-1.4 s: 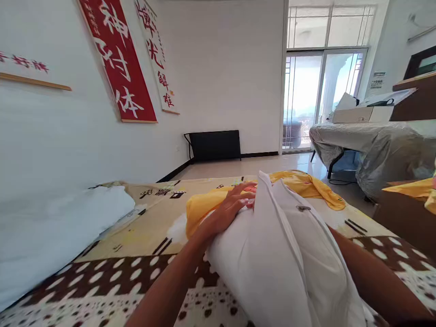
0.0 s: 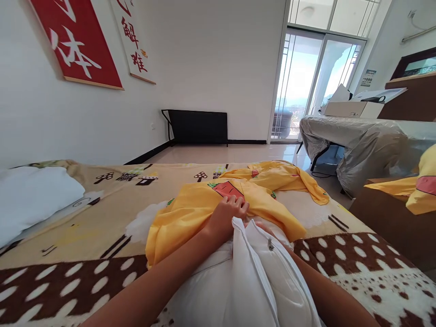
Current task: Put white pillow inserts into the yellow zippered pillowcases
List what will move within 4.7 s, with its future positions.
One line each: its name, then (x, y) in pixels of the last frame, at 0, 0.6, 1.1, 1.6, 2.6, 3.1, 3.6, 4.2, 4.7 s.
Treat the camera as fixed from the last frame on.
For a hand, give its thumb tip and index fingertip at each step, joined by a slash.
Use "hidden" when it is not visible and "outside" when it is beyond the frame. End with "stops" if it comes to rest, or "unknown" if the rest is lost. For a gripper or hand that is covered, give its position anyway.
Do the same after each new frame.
white pillow insert: (238, 277) (242, 281) (244, 282) (243, 289) (242, 302) (244, 294) (249, 294) (237, 238) (231, 234)
yellow zippered pillowcase: (208, 209) (209, 208) (211, 206) (209, 210) (208, 215) (207, 224) (215, 225) (200, 204) (224, 190)
left hand: (243, 211)/(242, 209) (249, 210)/(247, 206) (249, 200)/(250, 201) (250, 209)/(254, 208) (253, 213)/(249, 215) (274, 221)/(263, 216) (260, 225)/(267, 216) (248, 185)/(251, 181) (234, 189)/(234, 190)

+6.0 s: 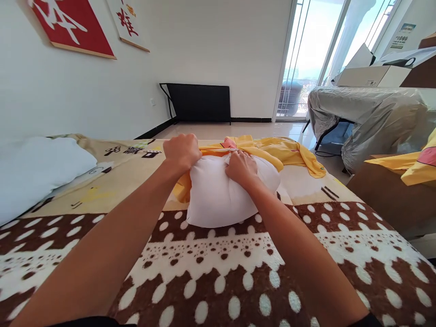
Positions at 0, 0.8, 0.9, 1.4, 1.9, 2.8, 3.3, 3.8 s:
white pillow insert: (223, 191) (236, 195) (237, 197) (243, 195) (240, 192) (274, 166) (272, 165) (278, 162)
yellow zippered pillowcase: (215, 151) (221, 158) (219, 157) (210, 162) (213, 157) (248, 127) (249, 126) (252, 126)
left hand: (195, 155)/(196, 151) (220, 168)/(222, 169) (223, 164)/(225, 165) (224, 164)/(228, 163) (242, 161)/(246, 161) (260, 141)/(262, 139) stops
right hand: (232, 164)/(233, 157) (236, 161)/(239, 157) (237, 161)/(242, 159) (257, 187)/(258, 170) (239, 180)/(237, 167) (302, 161)/(298, 167) (309, 164)/(306, 161) (260, 173)/(266, 155)

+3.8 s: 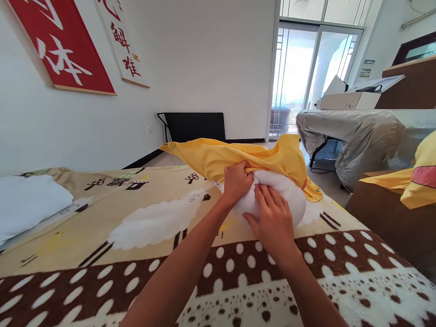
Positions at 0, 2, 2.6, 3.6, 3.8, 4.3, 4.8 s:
white pillow insert: (269, 195) (269, 217) (240, 209) (225, 220) (224, 219) (239, 240) (170, 232)
yellow zippered pillowcase: (238, 157) (149, 209) (153, 200) (172, 187) (167, 187) (166, 189) (159, 175)
left hand: (250, 174)/(251, 173) (269, 191)/(272, 194) (247, 166)/(241, 169) (230, 190)/(228, 197) (227, 185)/(224, 193) (245, 209)/(237, 226) (260, 262)/(264, 241)
right hand: (250, 210)/(255, 188) (254, 203)/(251, 192) (247, 203)/(259, 186) (250, 210)/(247, 194) (262, 203)/(261, 188) (257, 202)/(261, 186) (253, 208)/(262, 184)

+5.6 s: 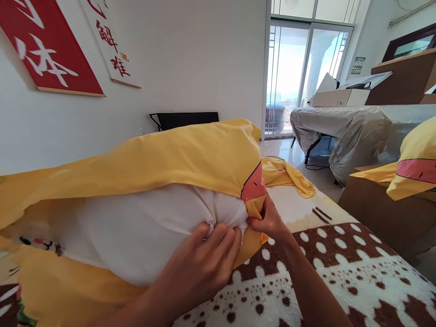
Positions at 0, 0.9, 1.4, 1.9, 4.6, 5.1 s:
white pillow insert: (157, 229) (154, 227) (168, 214) (199, 200) (163, 273) (176, 249)
yellow zippered pillowcase: (143, 182) (140, 183) (132, 204) (142, 239) (72, 265) (107, 205)
left hand: (233, 246)/(237, 231) (234, 239)/(233, 238) (231, 222)/(228, 230) (206, 237)/(217, 230) unknown
right hand: (248, 222)/(248, 190) (245, 217)/(245, 205) (245, 217)/(245, 204) (249, 208)/(248, 196) (255, 211)/(252, 216) (261, 202)/(256, 203)

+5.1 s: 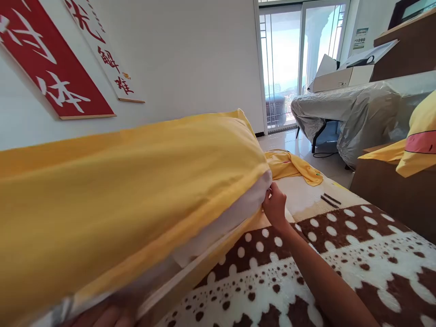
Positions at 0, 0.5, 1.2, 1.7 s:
white pillow insert: (198, 241) (211, 245) (191, 216) (190, 206)
yellow zippered pillowcase: (136, 209) (145, 224) (155, 210) (172, 209)
right hand: (267, 193)/(263, 194) (268, 193)/(265, 198) (267, 185)/(271, 195) (256, 191)/(264, 200)

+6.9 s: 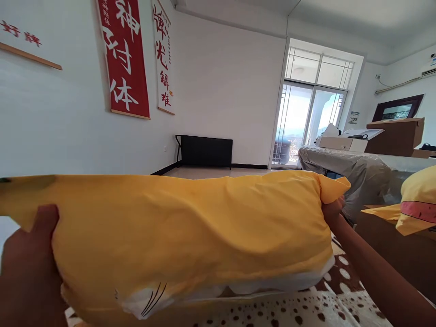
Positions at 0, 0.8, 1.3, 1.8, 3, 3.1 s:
white pillow insert: (218, 291) (226, 268) (227, 285) (233, 235) (226, 256) (228, 262)
yellow zippered pillowcase: (187, 241) (200, 231) (199, 230) (216, 219) (203, 224) (200, 227)
right hand: (309, 191)/(326, 204) (315, 177)/(314, 184) (345, 174)/(340, 189) (330, 192)/(328, 203) (322, 195)/(322, 202) (329, 194)/(327, 203)

